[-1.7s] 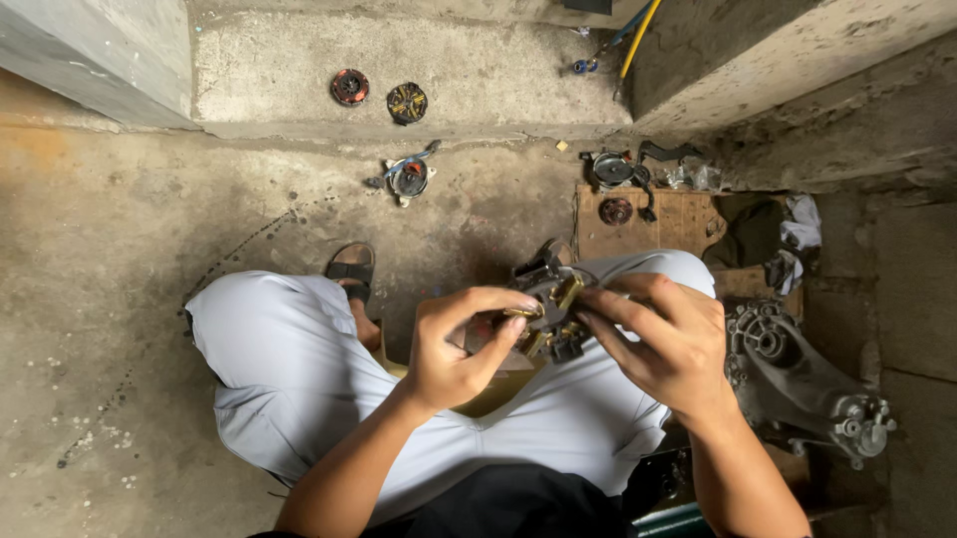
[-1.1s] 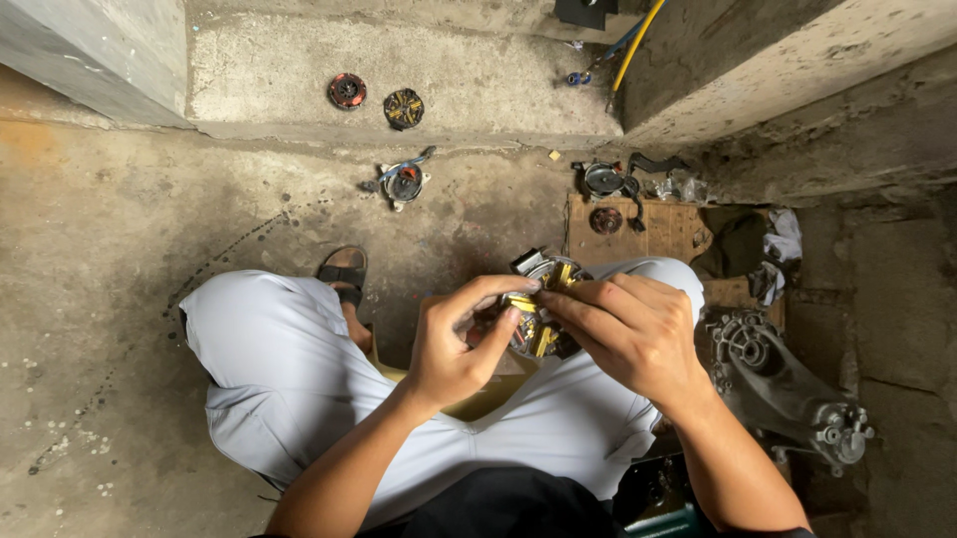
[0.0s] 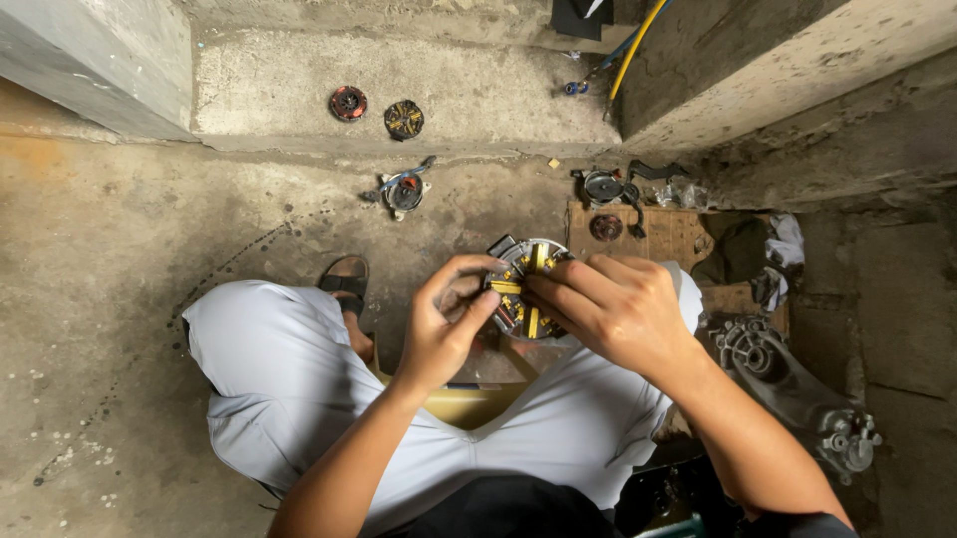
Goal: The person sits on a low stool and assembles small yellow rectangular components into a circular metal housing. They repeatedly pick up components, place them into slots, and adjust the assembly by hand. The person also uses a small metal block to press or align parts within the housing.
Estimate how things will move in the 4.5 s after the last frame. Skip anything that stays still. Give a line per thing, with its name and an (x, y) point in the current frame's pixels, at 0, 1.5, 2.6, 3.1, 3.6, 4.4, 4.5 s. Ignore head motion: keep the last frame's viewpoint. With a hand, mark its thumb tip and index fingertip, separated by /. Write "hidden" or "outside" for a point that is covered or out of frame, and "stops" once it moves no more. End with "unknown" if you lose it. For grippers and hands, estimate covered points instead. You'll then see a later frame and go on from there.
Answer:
round metal brush holder plate with yellow slots: (532, 288) (520, 277) (510, 268) (498, 247) stops
grey piece of sandpaper: hidden (651, 218) (647, 217) (547, 311) stops
left hand: (497, 295)/(500, 268) (487, 279)/(492, 249) (479, 268)/(481, 235) (478, 264)/(483, 239) stops
right hand: (546, 301)/(538, 278) (536, 283)/(525, 250) (529, 259)/(518, 238) (516, 256)/(516, 231) (513, 260)/(512, 236) (510, 255)/(506, 230) (513, 256)/(506, 230)

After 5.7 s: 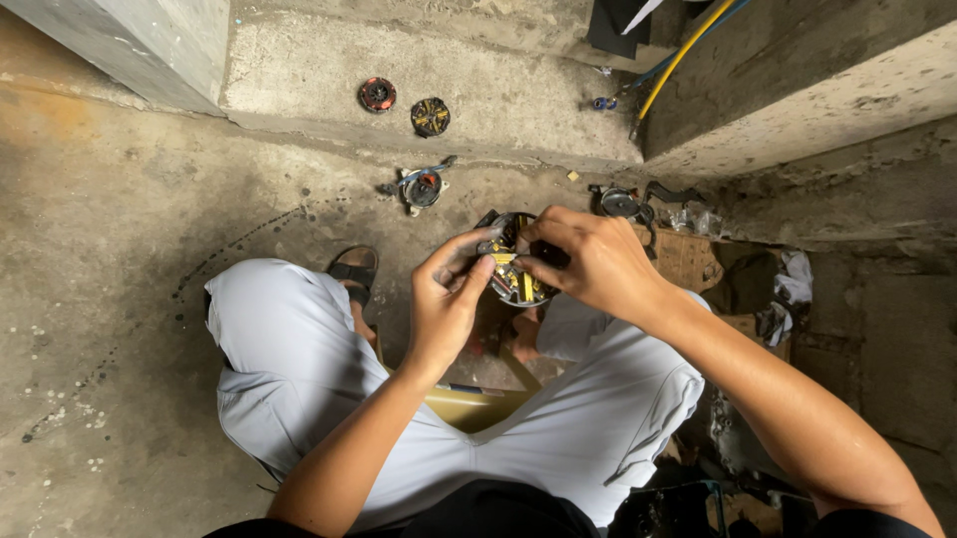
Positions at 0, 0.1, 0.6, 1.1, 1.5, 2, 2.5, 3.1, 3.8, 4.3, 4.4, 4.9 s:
round metal brush holder plate with yellow slots: (519, 260) (516, 260) (511, 242) (516, 241) (520, 254) (507, 231) (478, 232) (490, 224) (487, 224) stops
grey piece of sandpaper: (568, 324) (568, 325) (564, 328) (560, 333) (571, 323) (557, 283) (522, 286) (536, 272) (533, 272) (522, 277) stops
left hand: (491, 260)/(494, 231) (491, 258)/(492, 230) (490, 255)/(487, 229) (479, 255)/(478, 236) (485, 261)/(478, 230) (486, 236)/(465, 196) (473, 237)/(449, 193) (473, 229)/(466, 214) (471, 235)/(462, 213) (469, 230)/(448, 203) (468, 233)/(447, 205) (462, 226)/(446, 205)
right hand: (527, 268)/(531, 238) (525, 267)/(531, 235) (514, 254)/(515, 238) (542, 271)/(523, 252) (592, 292)/(593, 236) (516, 276)/(547, 240) (484, 277)/(511, 244) (503, 261)/(527, 233) (499, 263)/(522, 235) (488, 269)/(512, 241) stops

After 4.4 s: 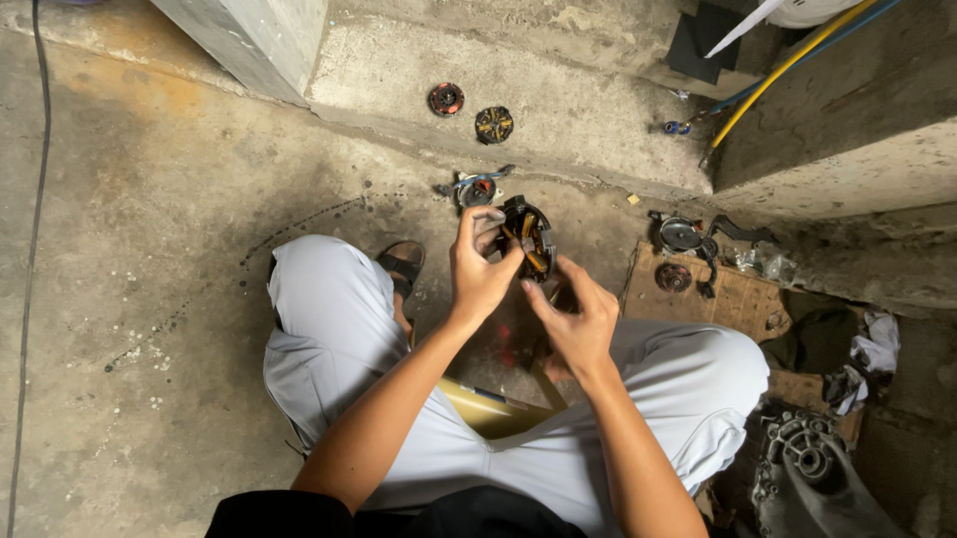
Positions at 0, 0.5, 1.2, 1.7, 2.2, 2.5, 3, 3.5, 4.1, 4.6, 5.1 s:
grey piece of sandpaper: (564, 296) (568, 296) (571, 297) (567, 295) (569, 293) (570, 294) (574, 292) (587, 283) (581, 280) (583, 281) (576, 276)
left hand: (518, 244)/(500, 214) (513, 236)/(500, 214) (514, 238)/(505, 219) (513, 232)/(501, 213) (511, 229)/(498, 211) (509, 229)/(499, 212) (507, 224)/(496, 210) (504, 223)/(493, 204) (512, 231)/(489, 194) (514, 236)/(498, 194) (506, 230)/(498, 198)
right hand: (529, 284)/(557, 257) (531, 283)/(561, 257) (528, 289)/(560, 254) (528, 284)/(557, 254) (532, 284)/(558, 253) (531, 285)/(558, 254) (540, 280)/(562, 249) (559, 270)/(573, 242) (553, 272)/(569, 243) (555, 270)/(564, 243) (550, 267)/(554, 243)

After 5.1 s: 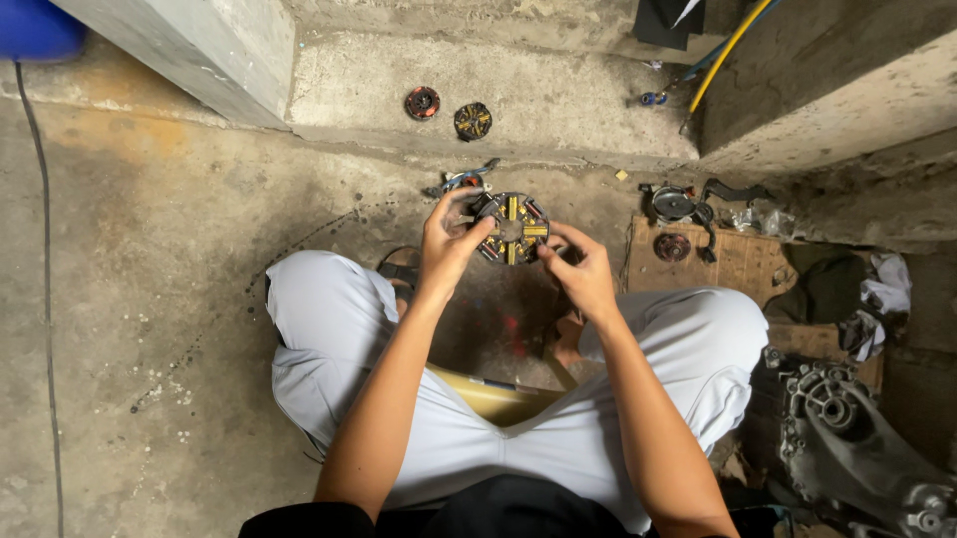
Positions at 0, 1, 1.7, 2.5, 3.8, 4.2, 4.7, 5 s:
round metal brush holder plate with yellow slots: (510, 229) (505, 229) (500, 237) (494, 222) (493, 210) (495, 205) (474, 229) (463, 244)
grey piece of sandpaper: (568, 257) (559, 255) (547, 260) hidden (557, 298) (553, 301) (520, 321) (504, 345)
left hand: (492, 221)/(480, 191) (504, 228)/(497, 209) (494, 232)/(483, 225) (485, 218)/(470, 182) (480, 199)/(473, 163) (478, 197)/(469, 154) (460, 223)/(452, 182) (450, 234)/(445, 206)
right hand: (541, 252)/(542, 228) (532, 249)/(529, 230) (523, 256)/(523, 234) (520, 241)/(519, 218) (533, 237)/(528, 207) (540, 234)/(534, 208) (514, 252)/(509, 231) (502, 270)/(495, 254)

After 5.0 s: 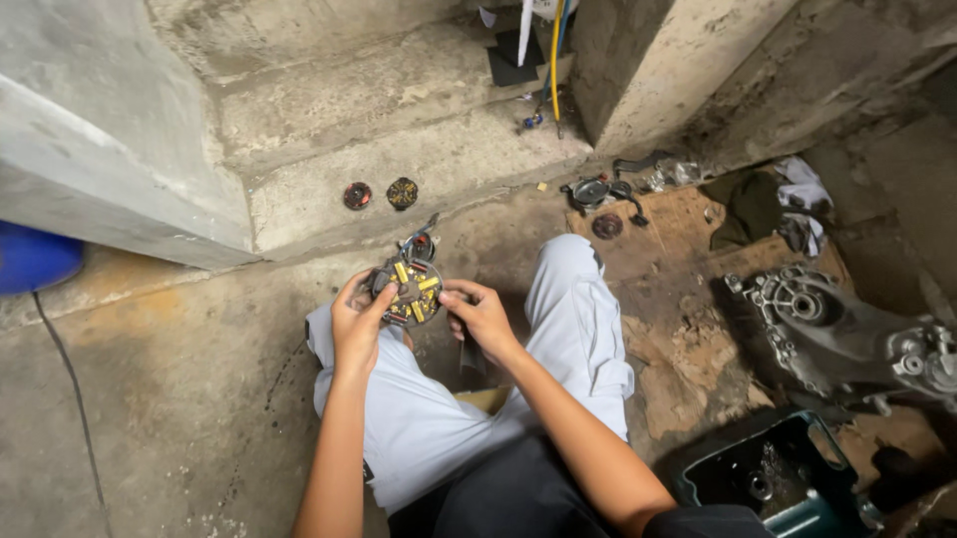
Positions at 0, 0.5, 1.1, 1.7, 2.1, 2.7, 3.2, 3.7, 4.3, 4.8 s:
round metal brush holder plate with yellow slots: (407, 291) (405, 285) (441, 267) (473, 222) (619, 171) (653, 291) (625, 290) (578, 186) (510, 252) (507, 266)
grey piece of sandpaper: (471, 359) (470, 358) (506, 319) (502, 306) (585, 261) (639, 335) (622, 340) (631, 217) (615, 211) (610, 206)
left hand: (393, 288)/(382, 269) (386, 280)/(385, 264) (421, 261)/(416, 238) (389, 242)/(398, 226) (366, 267)/(374, 254) (451, 341)/(456, 339) (465, 345)/(466, 341) (560, 193)/(556, 179) (489, 233)/(478, 180) (483, 242)/(487, 204)
right hand: (443, 299)/(436, 289) (449, 296)/(436, 293) (480, 274)/(468, 268) (498, 244)/(490, 239) (627, 204)/(625, 213) (659, 290)/(650, 299) (632, 293)/(629, 297) (611, 209)/(620, 187) (516, 248)/(505, 226) (512, 261)/(501, 245)

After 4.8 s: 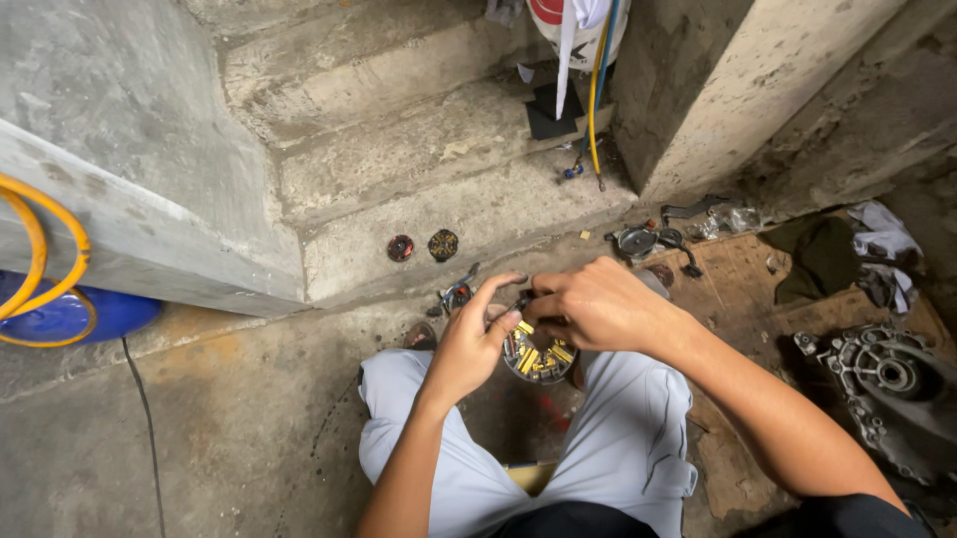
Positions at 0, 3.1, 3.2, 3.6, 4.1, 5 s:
round metal brush holder plate with yellow slots: (540, 342) hidden (410, 296) (410, 340) (426, 329) (446, 329)

